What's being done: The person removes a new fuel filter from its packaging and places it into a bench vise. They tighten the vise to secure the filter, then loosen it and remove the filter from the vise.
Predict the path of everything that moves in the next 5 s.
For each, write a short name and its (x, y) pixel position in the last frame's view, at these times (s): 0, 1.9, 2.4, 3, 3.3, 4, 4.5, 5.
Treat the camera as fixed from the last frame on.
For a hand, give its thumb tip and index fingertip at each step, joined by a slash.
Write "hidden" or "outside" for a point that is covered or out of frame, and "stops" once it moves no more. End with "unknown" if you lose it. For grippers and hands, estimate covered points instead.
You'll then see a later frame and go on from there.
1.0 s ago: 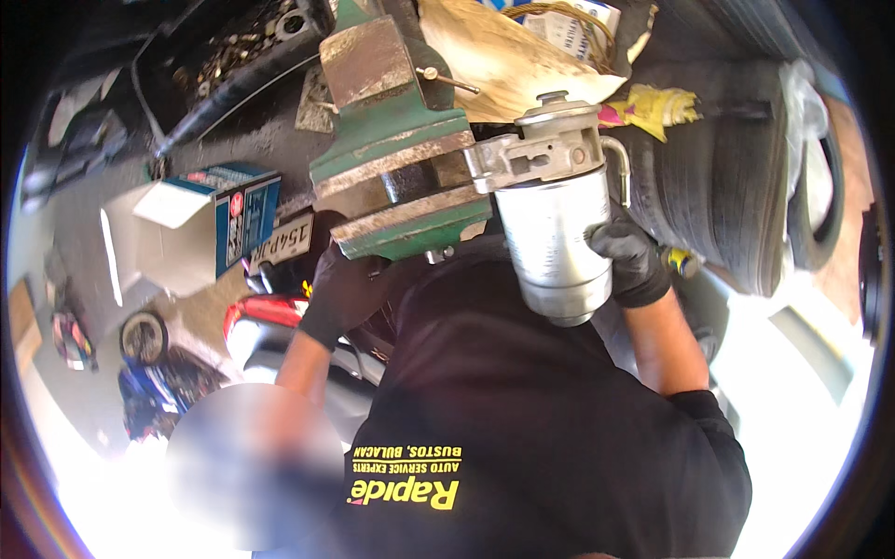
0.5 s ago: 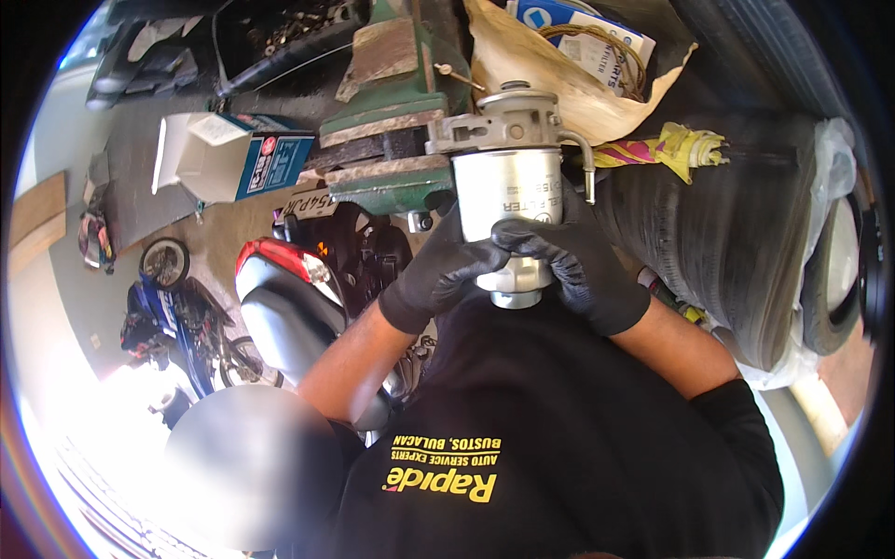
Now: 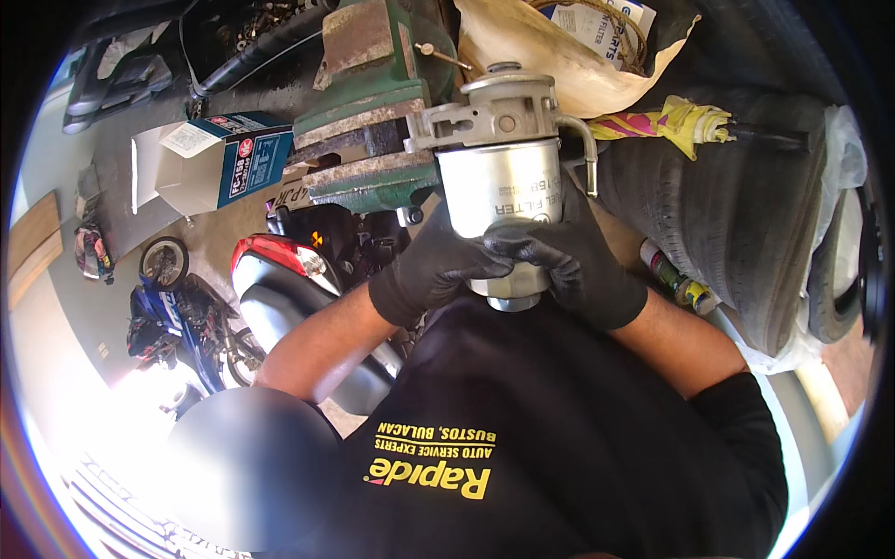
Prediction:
silver fuel filter canister: (503, 210) (522, 217) (511, 224) (511, 209) (510, 210) (521, 215) (518, 222) (518, 224)
left hand: (501, 268)/(519, 190) (521, 290)/(524, 185) (494, 298)/(526, 204) (518, 282)/(532, 200) (506, 269)/(525, 183) (511, 277)/(532, 180) (518, 276)/(526, 179) (488, 306)/(546, 213)
right hand: (498, 236)/(500, 164) (495, 253)/(513, 184) (480, 254)/(517, 170) (502, 248)/(505, 180) (502, 249)/(501, 190) (498, 253)/(521, 178) (494, 257)/(515, 172) (477, 256)/(526, 171)

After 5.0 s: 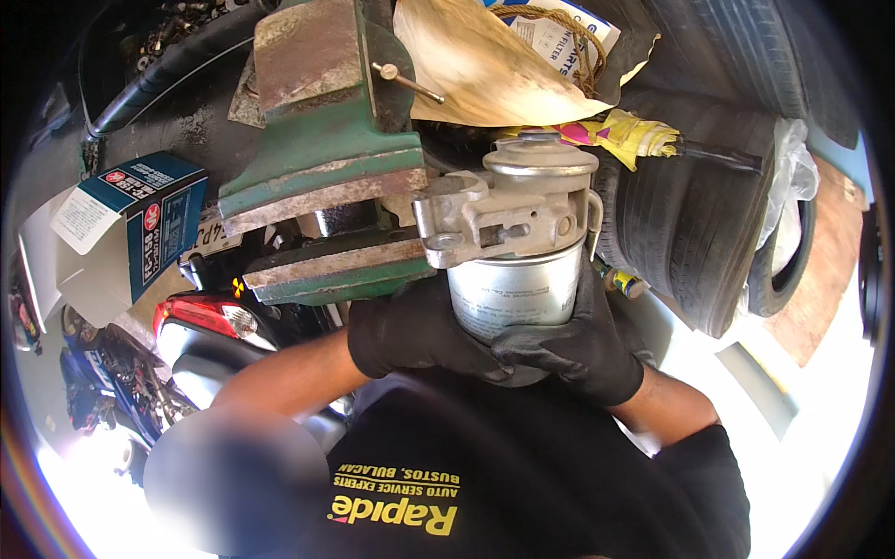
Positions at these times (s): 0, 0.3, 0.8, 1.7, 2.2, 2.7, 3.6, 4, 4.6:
silver fuel filter canister: (515, 298) (511, 301) (512, 299) (555, 349) (566, 438) (510, 304) stops
white and yellow filter sensor plug: hidden hidden hidden (64, 256) (64, 256) (64, 256) (65, 236) (55, 265) (144, 521)
left hand: (496, 390)/(531, 273) (522, 377)/(536, 264) (517, 372)/(520, 265) (565, 320)/(449, 264) (570, 307)/(534, 287) (460, 396)/(433, 396) (68, 227)/(66, 246) (61, 258)/(60, 272) (161, 515)/(139, 522)
right hand: (492, 354)/(513, 232) (488, 357)/(518, 222) (498, 358)/(499, 229) (527, 183)/(497, 141) (545, 189)/(521, 147) (555, 150)/(514, 126) (612, 244)/(618, 210) (610, 229)/(622, 207) (621, 164)/(615, 132)

